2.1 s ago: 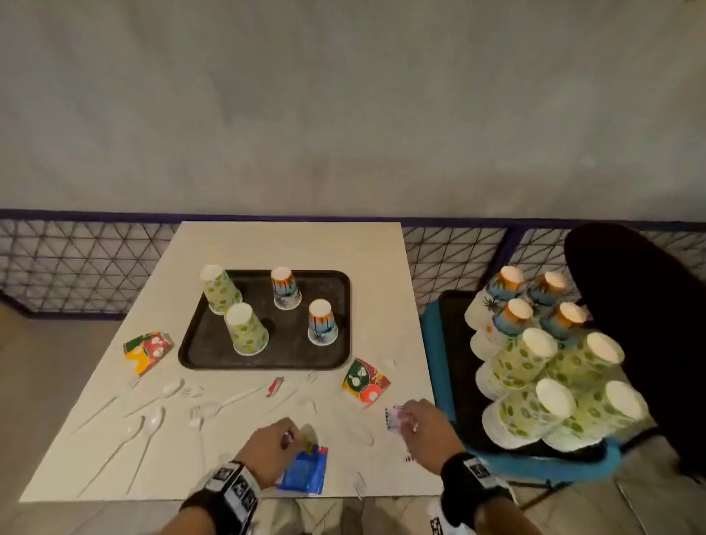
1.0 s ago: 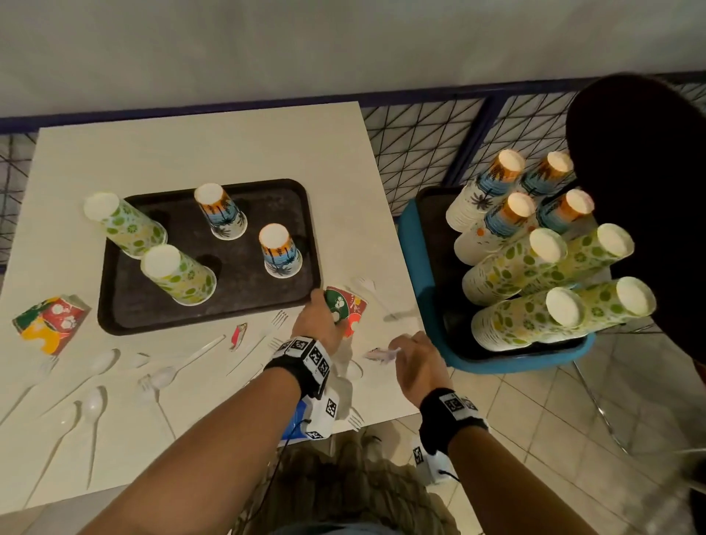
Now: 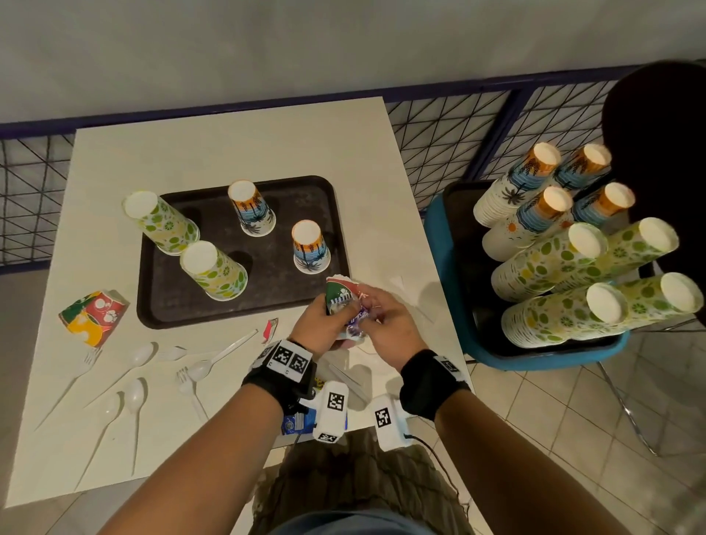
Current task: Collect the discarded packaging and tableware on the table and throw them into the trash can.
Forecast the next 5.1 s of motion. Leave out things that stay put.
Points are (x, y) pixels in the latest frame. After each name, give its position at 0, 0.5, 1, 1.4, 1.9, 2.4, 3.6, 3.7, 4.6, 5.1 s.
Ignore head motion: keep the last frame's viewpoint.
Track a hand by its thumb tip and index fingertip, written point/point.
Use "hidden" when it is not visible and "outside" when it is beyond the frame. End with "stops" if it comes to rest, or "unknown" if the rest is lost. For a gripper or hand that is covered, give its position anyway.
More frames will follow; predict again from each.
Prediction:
flattened green and red paper cup: (343, 296) (335, 296) (334, 302) (341, 297) (325, 301) (251, 326) (257, 317) (253, 317) (264, 326) (274, 323)
purple and white striped wrapper: (356, 321) (348, 325) (347, 329) (354, 323) (338, 328) (278, 346) (289, 347) (284, 347) (270, 357) (277, 355)
white plastic fork: (402, 288) (402, 288) (402, 288) (387, 288) (330, 283) (254, 302) (277, 293) (272, 293) (261, 303) (270, 298)
white plastic spoon: (377, 362) (377, 362) (377, 362) (377, 362) (377, 362) (377, 362) (271, 301) (268, 299) (239, 318) (248, 315)
white plastic fork: (381, 408) (381, 408) (381, 408) (381, 408) hidden hidden hidden hidden (357, 384) (373, 378)
left hand: (364, 301)/(362, 302) (340, 311)/(332, 302) (337, 318)/(323, 307) (348, 310)/(335, 299) (330, 317)/(324, 305) (266, 337)/(259, 327) (284, 321)/(277, 313) (279, 318)/(274, 311) (264, 324)/(261, 320) (271, 321)/(270, 316)
right hand: (362, 322)/(356, 291) (369, 300)/(367, 295) (420, 316)/(417, 306) (384, 321)/(378, 317) (342, 336)/(338, 332) (360, 351)/(336, 325) (292, 321)/(301, 325) (288, 321)/(301, 326) (363, 402)/(367, 384) (374, 367)/(354, 372)

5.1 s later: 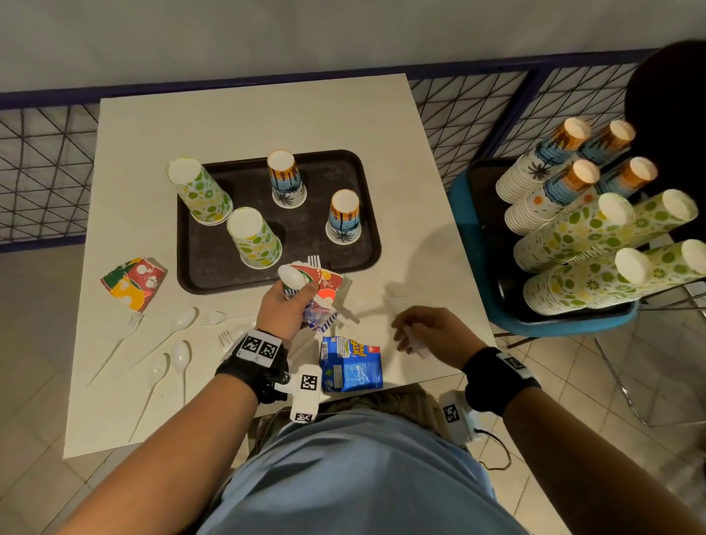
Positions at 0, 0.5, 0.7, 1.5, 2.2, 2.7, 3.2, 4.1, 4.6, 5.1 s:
flattened green and red paper cup: (322, 283) (330, 285) (330, 289) (349, 291) (342, 291) (336, 286) hidden hidden (233, 441) (233, 441)
purple and white striped wrapper: (320, 317) (329, 321) (333, 327) (358, 329) (375, 308) (345, 330) hidden hidden (195, 478) (195, 478)
white plastic fork: (314, 263) (319, 264) (318, 270) (338, 273) (349, 256) (315, 270) hidden hidden hidden hidden
white plastic spoon: (293, 278) (300, 281) (300, 288) (326, 294) (337, 279) (302, 306) hidden hidden hidden hidden
white plastic fork: (413, 336) (373, 299) (370, 309) (395, 294) (360, 267) (330, 300) hidden hidden hidden hidden
left hand: (314, 284)/(312, 280) (326, 284)/(317, 284) (323, 292)/(317, 294) (347, 293)/(337, 293) (361, 269)/(346, 276) (324, 292)/(321, 287) unknown
right hand: (414, 326)/(396, 330) (382, 295)/(385, 293) (376, 309)/(375, 307) (403, 299)/(405, 297) (370, 273)/(368, 272) (392, 292)/(384, 288) unknown

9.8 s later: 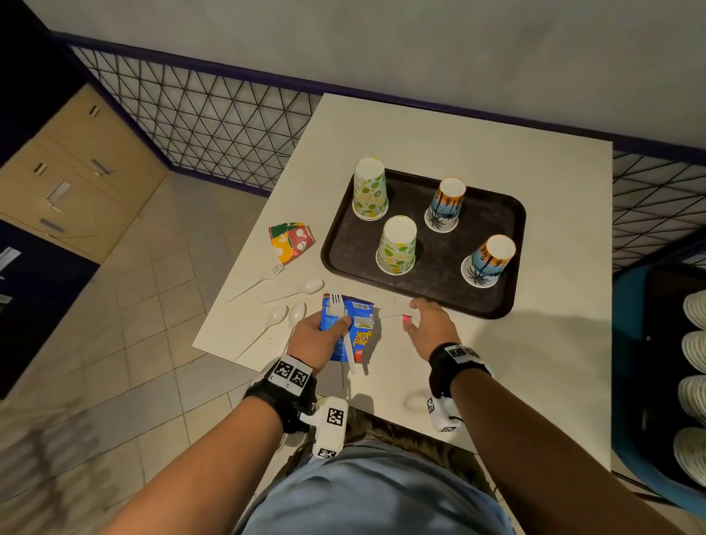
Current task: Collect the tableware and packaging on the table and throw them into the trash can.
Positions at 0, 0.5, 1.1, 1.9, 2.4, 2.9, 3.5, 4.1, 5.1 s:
blue snack packet: (349, 327) (358, 325) (353, 309) (315, 312) (300, 323) (307, 324) (324, 323) (351, 307) (290, 310)
small red wrapper: (407, 320) (391, 316) (367, 310) hidden hidden hidden hidden hidden hidden
white plastic fork: (342, 320) (350, 319) (331, 298) (296, 316) (283, 326) (289, 327) (306, 323) hidden hidden
white plastic fork: (404, 312) (418, 289) (344, 296) (304, 315) (290, 324) (295, 325) (311, 322) hidden hidden
white plastic spoon: (361, 320) (361, 320) (361, 320) (361, 320) (361, 320) (365, 325) (382, 314) (337, 290) hidden
left hand: (344, 315)/(346, 321) (353, 314)/(356, 319) (353, 289)/(362, 307) (302, 304)/(304, 309) (287, 314)/(291, 318) (292, 316)/(296, 320) (311, 313)/(312, 316) (338, 298)/(344, 308) (278, 305)/(286, 319)
right hand: (406, 318)/(411, 306) (421, 306)/(418, 306) (358, 309)/(352, 300) (372, 310)/(368, 287) (376, 325)/(374, 314) (373, 337)/(386, 321) (393, 333)/(393, 328) (350, 306)/(350, 298) (347, 332)/(361, 326)

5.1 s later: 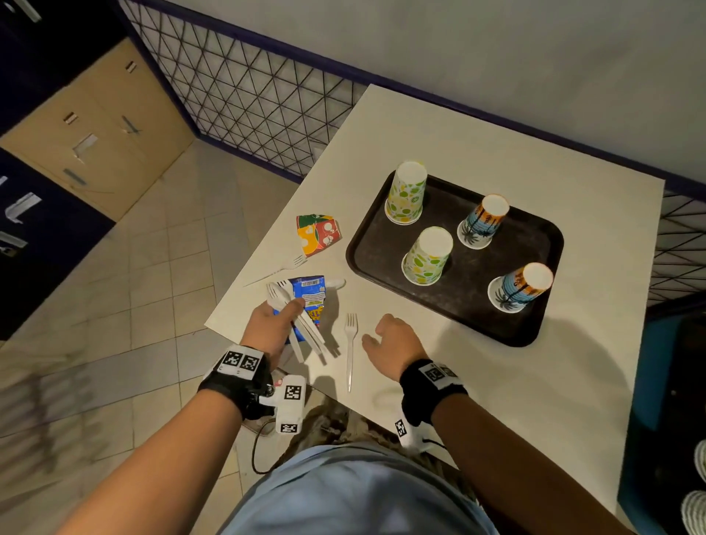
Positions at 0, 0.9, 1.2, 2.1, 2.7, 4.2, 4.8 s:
blue snack packet: (308, 304) (317, 314) (323, 309) (246, 318) (249, 318) (255, 321) (271, 280)
white plastic fork: (351, 344) (348, 293) (323, 306) hidden hidden hidden hidden
white plastic spoon: (333, 283) (333, 283) (333, 283) (333, 283) (296, 280) hidden hidden
white plastic spoon: (307, 318) (307, 318) (307, 318) (307, 318) (307, 318) (287, 282) (246, 282)
white plastic spoon: (287, 312) (287, 312) (287, 312) (287, 312) (287, 312) (285, 278) (243, 288)
left hand: (300, 300)/(306, 315) (308, 308)/(314, 309) (317, 302)/(326, 305) (234, 315)/(245, 320) (236, 317)/(245, 318) (242, 317)/(250, 318) (256, 292)/(270, 288)
right hand: (364, 337)/(378, 333) (347, 307)/(342, 300) (331, 308)/(326, 299) (312, 301)/(304, 284) (314, 279)/(322, 281) (283, 298)/(295, 297) (266, 314)/(269, 283)

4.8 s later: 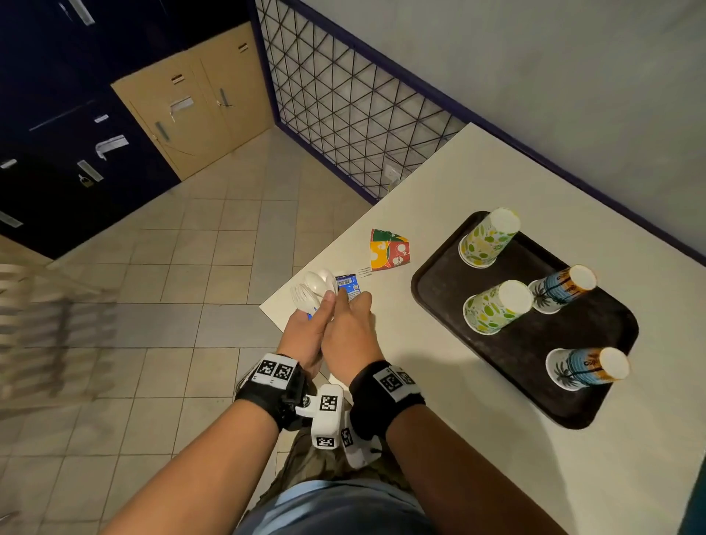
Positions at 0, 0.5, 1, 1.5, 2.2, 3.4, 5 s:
blue snack packet: (346, 287) (337, 289) (323, 304) (309, 303) (310, 296) (370, 265) hidden
flattened yellow, red and green paper cup: (389, 249) (389, 249) (380, 251) (345, 262) (347, 271) (352, 293) hidden
white plastic fork: (363, 271) (363, 271) (363, 271) (363, 271) (334, 239) hidden hidden
left hand: (331, 294)/(341, 293) (330, 287)/(332, 301) (312, 297)/(318, 308) (297, 300)/(303, 304) (297, 290)/(304, 295) (361, 288)/(365, 285) unknown
right hand: (334, 318)/(342, 289) (333, 309)/(323, 304) (391, 270)/(381, 230) (347, 255)/(354, 241) (349, 270)/(356, 259) (380, 292)/(377, 273) unknown

